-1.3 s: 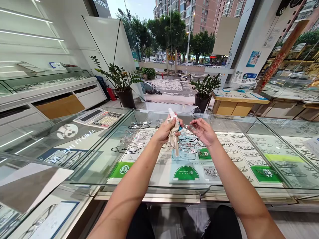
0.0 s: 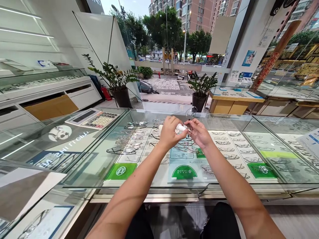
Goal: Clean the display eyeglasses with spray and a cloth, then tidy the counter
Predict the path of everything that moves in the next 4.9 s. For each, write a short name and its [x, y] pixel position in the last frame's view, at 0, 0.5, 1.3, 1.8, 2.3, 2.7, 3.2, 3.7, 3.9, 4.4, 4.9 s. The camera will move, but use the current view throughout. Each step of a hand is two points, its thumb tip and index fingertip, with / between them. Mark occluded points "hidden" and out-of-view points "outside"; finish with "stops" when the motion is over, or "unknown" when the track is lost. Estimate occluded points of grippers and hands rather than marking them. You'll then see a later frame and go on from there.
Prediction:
small white spray bottle with blue label: [179, 129] [179, 125] [206, 137] stops
beige cleaning cloth: hidden hidden hidden hidden [169, 131] [173, 127] [171, 131] [171, 125] [170, 123] [173, 125] [175, 129]
thin dark round-rimmed eyeglasses: [189, 124] [200, 121] [218, 112] [221, 112] [189, 122] [181, 122] [180, 124] [180, 121] [181, 120] [180, 122] [180, 124]
left hand: [187, 129]/[182, 128] [187, 128]/[182, 124] [207, 140]/[205, 135] [201, 128]/[195, 122] [170, 119]/[168, 115] [175, 117]/[169, 119] [174, 115]/[168, 120] [169, 113]/[164, 119] [168, 112]/[163, 116] [178, 121]/[175, 119] [184, 127]/[179, 126]
right hand: [190, 122]/[192, 123] [203, 115]/[205, 117] [220, 108]/[221, 110] [224, 107]/[225, 110] [188, 128]/[190, 128] [182, 128]/[183, 130] [182, 129]/[183, 131] [181, 127]/[183, 129] [183, 126]/[184, 128] [182, 129]/[183, 132] [179, 133]/[179, 134]

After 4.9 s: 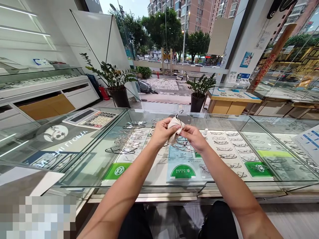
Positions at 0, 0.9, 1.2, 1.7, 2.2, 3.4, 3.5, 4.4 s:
beige cleaning cloth: [174, 128] [172, 130] [174, 135] [182, 140] [180, 138] [158, 114] [160, 113] [165, 99]
thin dark round-rimmed eyeglasses: [179, 123] [178, 126] [189, 126] [189, 128] [184, 128] [187, 78] [185, 78] [193, 95]
left hand: [183, 126]/[178, 126] [176, 118]/[174, 129] [176, 118]/[175, 128] [191, 135]/[187, 135] [183, 124]/[183, 131] [158, 71]/[151, 98] [163, 74]/[156, 98] [193, 108]/[180, 81]
right hand: [178, 132]/[178, 134] [177, 134]/[176, 136] [191, 124]/[190, 127] [189, 122]/[188, 124] [185, 124]/[182, 125] [203, 78]/[198, 89] [199, 83]/[196, 93] [198, 94]/[199, 105]

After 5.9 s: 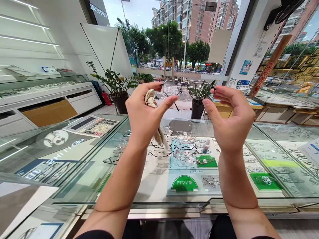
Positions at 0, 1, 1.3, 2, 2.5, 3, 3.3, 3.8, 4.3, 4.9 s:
beige cleaning cloth: [154, 113] [157, 111] [157, 111] [163, 123] [168, 135] [158, 146] [162, 148] [144, 201] [146, 200] [148, 199]
thin dark round-rimmed eyeglasses: [185, 90] [184, 88] [185, 89] [186, 92] [185, 92] [187, 103] [188, 98] [156, 118] [137, 124] [135, 129]
right hand: [206, 101]/[213, 88] [213, 96]/[212, 87] [217, 93]/[213, 89] [217, 96]/[210, 93] [216, 97]/[208, 101] [184, 112]/[184, 106] [188, 111]/[188, 104] [152, 123]/[154, 124] [140, 125]/[141, 125] [135, 128]/[138, 127]

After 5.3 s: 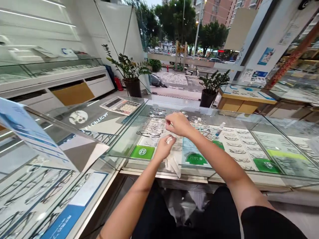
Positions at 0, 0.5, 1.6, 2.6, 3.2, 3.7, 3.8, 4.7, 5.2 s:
beige cleaning cloth: [172, 159] [198, 166] [243, 143] [246, 143] stops
thin metal-framed eyeglasses with tag: [202, 138] [202, 138] [202, 138] [202, 138] [202, 138] [203, 152] [204, 155] [207, 187] [200, 156]
white counter drawer: [164, 175] [164, 175] [166, 178] [167, 203] stops
left hand: [179, 141]/[177, 144] [194, 136]/[203, 151] [173, 176]/[172, 181] [223, 191]/[213, 201] [203, 138]/[202, 138] unknown
right hand: [167, 123]/[168, 125] [195, 176]/[194, 157] [230, 143]/[229, 140] [230, 143]/[229, 145] stops

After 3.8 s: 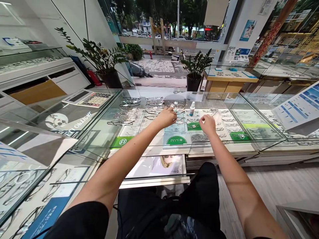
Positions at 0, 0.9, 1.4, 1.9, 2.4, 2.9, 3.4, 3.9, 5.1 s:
thin metal-framed eyeglasses with tag: [176, 133] [178, 160] [177, 136] [180, 138] [179, 136] [179, 134] [179, 134] [180, 134] [178, 130]

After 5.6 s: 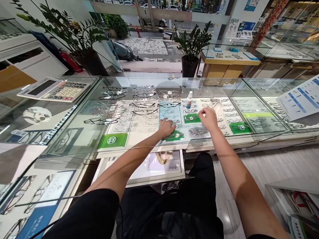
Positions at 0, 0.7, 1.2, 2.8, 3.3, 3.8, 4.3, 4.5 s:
black-framed eyeglasses: [169, 104] [169, 104] [169, 104] [170, 103] [177, 139] [171, 151] [162, 118] [163, 115]
left hand: [175, 125]/[173, 125] [176, 147]/[175, 147] [164, 138]/[159, 143] [169, 103]/[171, 102] [169, 141]/[176, 144] [165, 150]/[172, 148] [159, 120]/[163, 116] [161, 117]/[166, 112]

